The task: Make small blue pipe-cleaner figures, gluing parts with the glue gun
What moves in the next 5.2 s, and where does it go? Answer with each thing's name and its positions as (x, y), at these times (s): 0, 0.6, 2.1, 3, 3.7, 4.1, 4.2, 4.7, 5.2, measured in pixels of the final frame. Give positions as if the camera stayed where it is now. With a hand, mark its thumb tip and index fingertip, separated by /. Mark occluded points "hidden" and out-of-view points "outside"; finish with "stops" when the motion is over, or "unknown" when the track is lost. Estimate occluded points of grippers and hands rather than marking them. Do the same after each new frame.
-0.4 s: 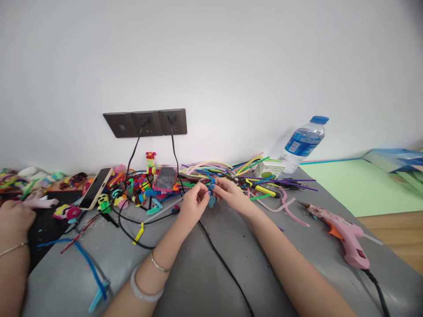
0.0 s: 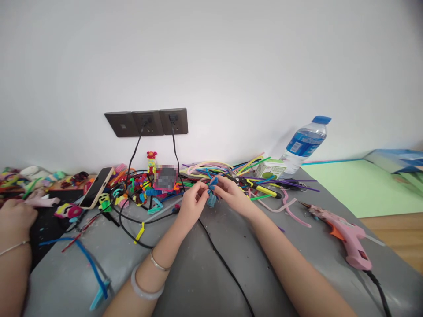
small blue pipe-cleaner figure: (212, 192) (213, 192) (218, 203) (220, 199) (211, 198) (212, 201) (212, 199) (213, 200) (211, 193)
left hand: (209, 191)/(208, 194) (205, 193)/(206, 196) (215, 209)/(209, 221) (221, 206)/(226, 218) (214, 197)/(215, 217) (215, 202)/(211, 221) (214, 201)/(211, 221) (216, 203)/(207, 216) (212, 191)/(212, 205)
right hand: (210, 186)/(212, 189) (218, 187)/(222, 195) (222, 202)/(233, 214) (219, 185)/(231, 198) (208, 185)/(216, 198) (208, 190)/(220, 200) (211, 185)/(223, 196) (209, 190)/(221, 199) (210, 184)/(214, 197)

